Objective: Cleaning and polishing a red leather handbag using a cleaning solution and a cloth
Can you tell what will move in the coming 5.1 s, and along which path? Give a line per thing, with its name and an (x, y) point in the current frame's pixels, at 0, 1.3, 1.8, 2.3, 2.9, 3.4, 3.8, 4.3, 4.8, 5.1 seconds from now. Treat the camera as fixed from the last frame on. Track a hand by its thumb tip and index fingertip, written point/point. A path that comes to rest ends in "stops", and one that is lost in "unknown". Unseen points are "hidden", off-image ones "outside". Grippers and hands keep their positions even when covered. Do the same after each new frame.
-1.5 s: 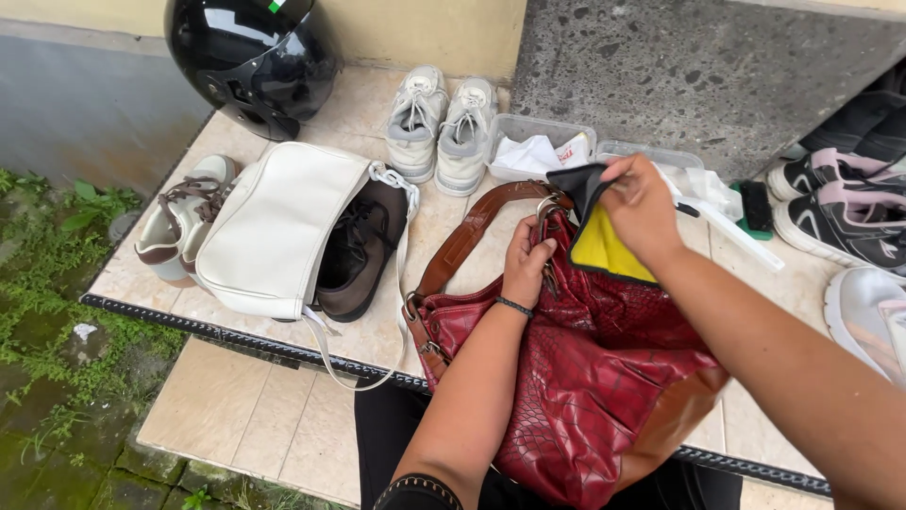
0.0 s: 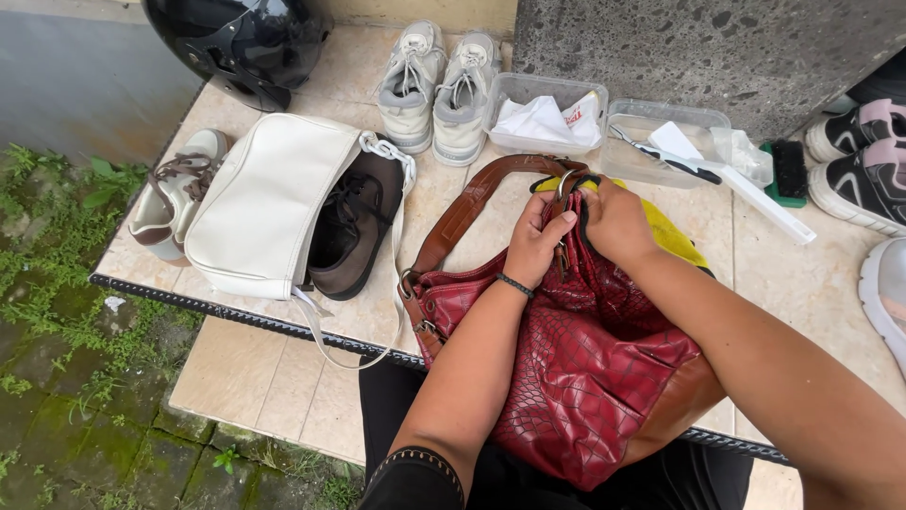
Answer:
yellow and gray cloth: (657, 231) (659, 230) (666, 231) (624, 230) (636, 212) (592, 224) (605, 213) (610, 218) (622, 210) (626, 211)
left hand: (573, 218)/(568, 198) (575, 212)/(567, 203) (571, 212)/(567, 199) (572, 212)/(569, 198) (562, 209)/(562, 203) (552, 202)/(556, 199) (560, 208)/(560, 204) stops
right hand: (588, 189)/(594, 194) (592, 203)/(586, 198) (599, 204)/(604, 189) (601, 200)/(600, 204) (611, 252)/(613, 242) (584, 214)/(588, 196) (590, 208)/(597, 198) (590, 216)/(600, 198) (598, 224)/(600, 221) (598, 248)/(606, 246)

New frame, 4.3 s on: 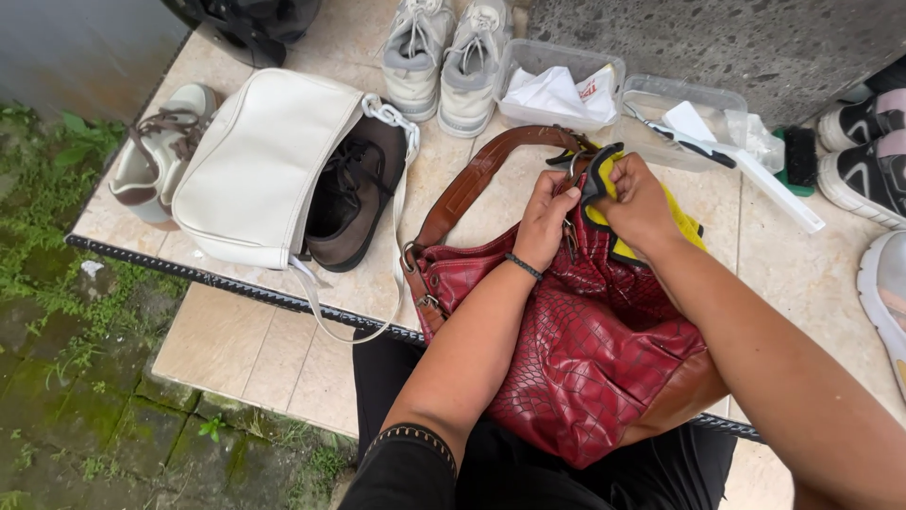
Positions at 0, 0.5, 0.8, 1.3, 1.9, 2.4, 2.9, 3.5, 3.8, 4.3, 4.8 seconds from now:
yellow and gray cloth: (620, 201) (632, 193) (637, 194) (616, 187) (622, 203) (628, 192) (607, 185) (624, 183) stops
left hand: (572, 186)/(575, 181) (569, 188)/(572, 180) (569, 189)/(573, 182) (579, 184)/(573, 184) (568, 177)/(571, 181) (570, 184)/(575, 188) (574, 189)/(582, 177) (589, 201)/(585, 183) (570, 194)/(584, 188) (571, 193)/(588, 189) (577, 191)/(591, 186)
right hand: (599, 198)/(612, 179) (607, 206)/(609, 204) (605, 231)/(614, 229) (615, 202)/(616, 203) (618, 236)/(625, 228) (602, 227)/(601, 228) (590, 207)/(605, 199) (599, 212)/(602, 203) (609, 204)/(618, 206) stops

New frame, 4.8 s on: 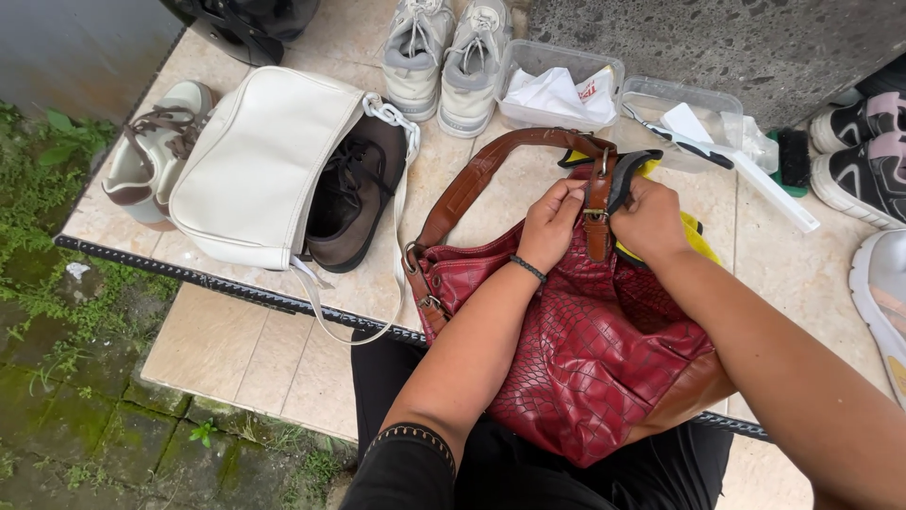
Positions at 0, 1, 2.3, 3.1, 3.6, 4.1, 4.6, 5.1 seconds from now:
yellow and gray cloth: (630, 184) (617, 178) (607, 177) (612, 177) (603, 225) (652, 215) (658, 216) (664, 220)
left hand: (578, 189)/(592, 184) (573, 190)/(590, 186) (564, 179)/(572, 177) (569, 181)/(576, 173) (562, 182)/(570, 171) (562, 184)/(569, 169) (561, 188)/(568, 175) (562, 183)/(569, 177)
right hand: (615, 201)/(616, 208) (611, 191)/(630, 183) (593, 229)/(586, 220) (619, 219)/(635, 189) (605, 234)/(628, 208) (604, 236)/(615, 202) (586, 220)/(614, 202) (605, 206)/(619, 191)

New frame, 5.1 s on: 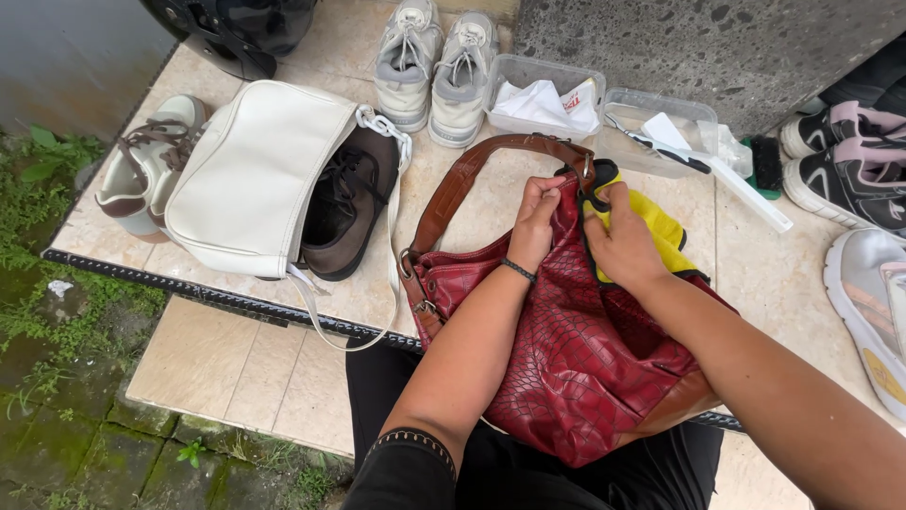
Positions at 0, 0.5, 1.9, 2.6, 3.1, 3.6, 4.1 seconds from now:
yellow and gray cloth: (646, 224) (617, 242) (614, 222) (628, 234) (631, 233) (626, 218) (621, 230)
left hand: (548, 191)/(554, 185) (568, 201)/(564, 182) (569, 199)/(574, 197) stops
right hand: (589, 211)/(602, 198) (587, 202)/(607, 200) (595, 195)/(607, 197) (589, 240)/(612, 223) (599, 232)/(608, 227) (628, 199)/(631, 208) (591, 228)/(603, 220)

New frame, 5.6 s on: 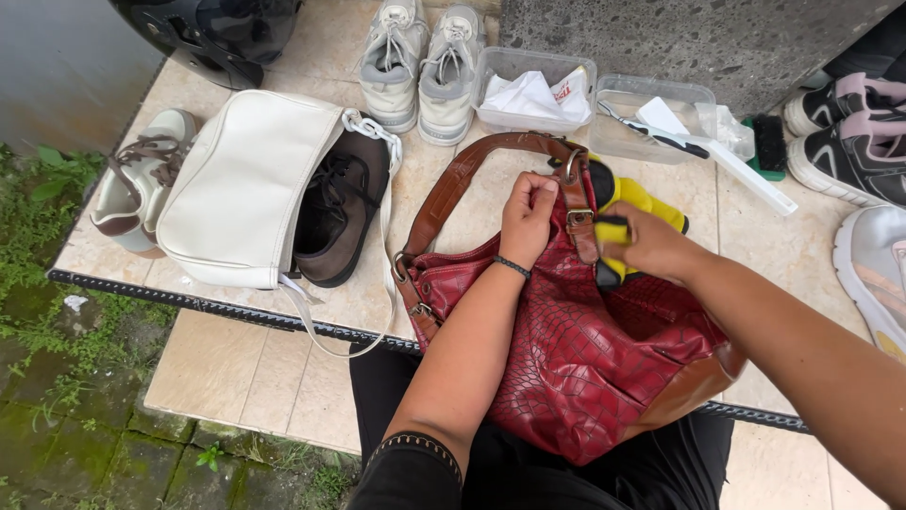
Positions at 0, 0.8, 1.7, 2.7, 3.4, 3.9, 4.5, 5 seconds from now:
yellow and gray cloth: (627, 215) (630, 208) (641, 202) (602, 187) (613, 201) (664, 240) (606, 190) (650, 178)
left hand: (549, 186)/(553, 189) (537, 186)/(542, 195) (538, 190)/(545, 198) (530, 190)/(532, 201) (527, 192)/(535, 207) (520, 195)/(524, 207) stops
right hand: (607, 244)/(605, 221) (613, 241)/(611, 254) (575, 216)/(573, 187) (592, 190)/(588, 162) (610, 187)/(592, 175) (669, 292)/(695, 309) (596, 219)/(601, 188) (638, 195)/(635, 191)

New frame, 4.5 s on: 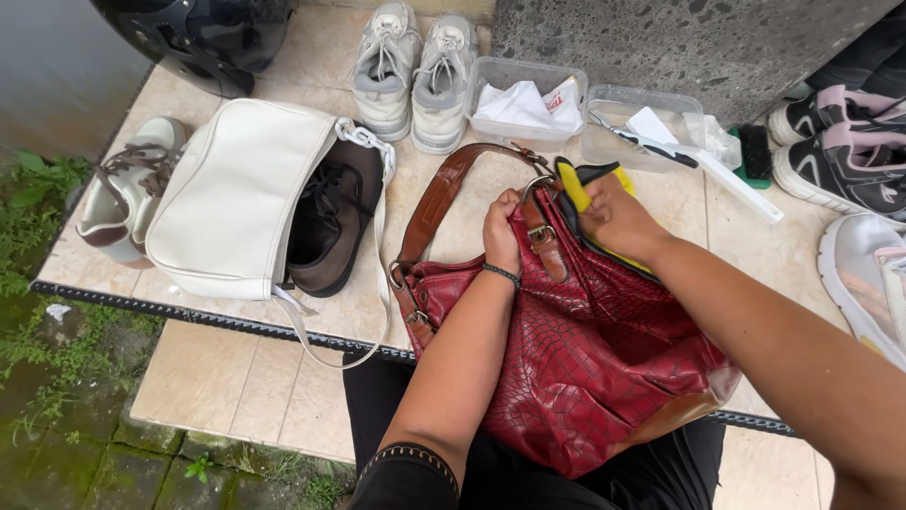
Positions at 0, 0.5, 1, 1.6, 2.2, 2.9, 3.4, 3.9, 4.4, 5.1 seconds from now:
red leather handbag: (563, 333) (563, 332) (561, 333) (565, 330) (564, 329) (568, 324) (574, 340) (616, 388) (642, 403) (603, 358)
yellow and gray cloth: (595, 198) (637, 187) (594, 202) (600, 210) (607, 216) (624, 219) (646, 227) (662, 250) (684, 256) (742, 296)
left hand: (514, 202)/(513, 214) (515, 203)/(513, 214) (514, 210)/(516, 215) (529, 198)/(525, 206) (524, 203)/(516, 216) (513, 200)/(517, 204) (516, 209)/(508, 221) (605, 247)/(555, 244) (635, 238)/(573, 221) (532, 205)/(500, 202)
right hand: (585, 227)/(589, 196) (625, 203)/(623, 199) (573, 206)/(572, 199) (587, 203)/(581, 198) (585, 226)/(588, 205) (597, 253)/(600, 216) (640, 248)/(647, 247) (663, 252)/(662, 262) (699, 272)/(695, 273) (724, 303)/(720, 289)

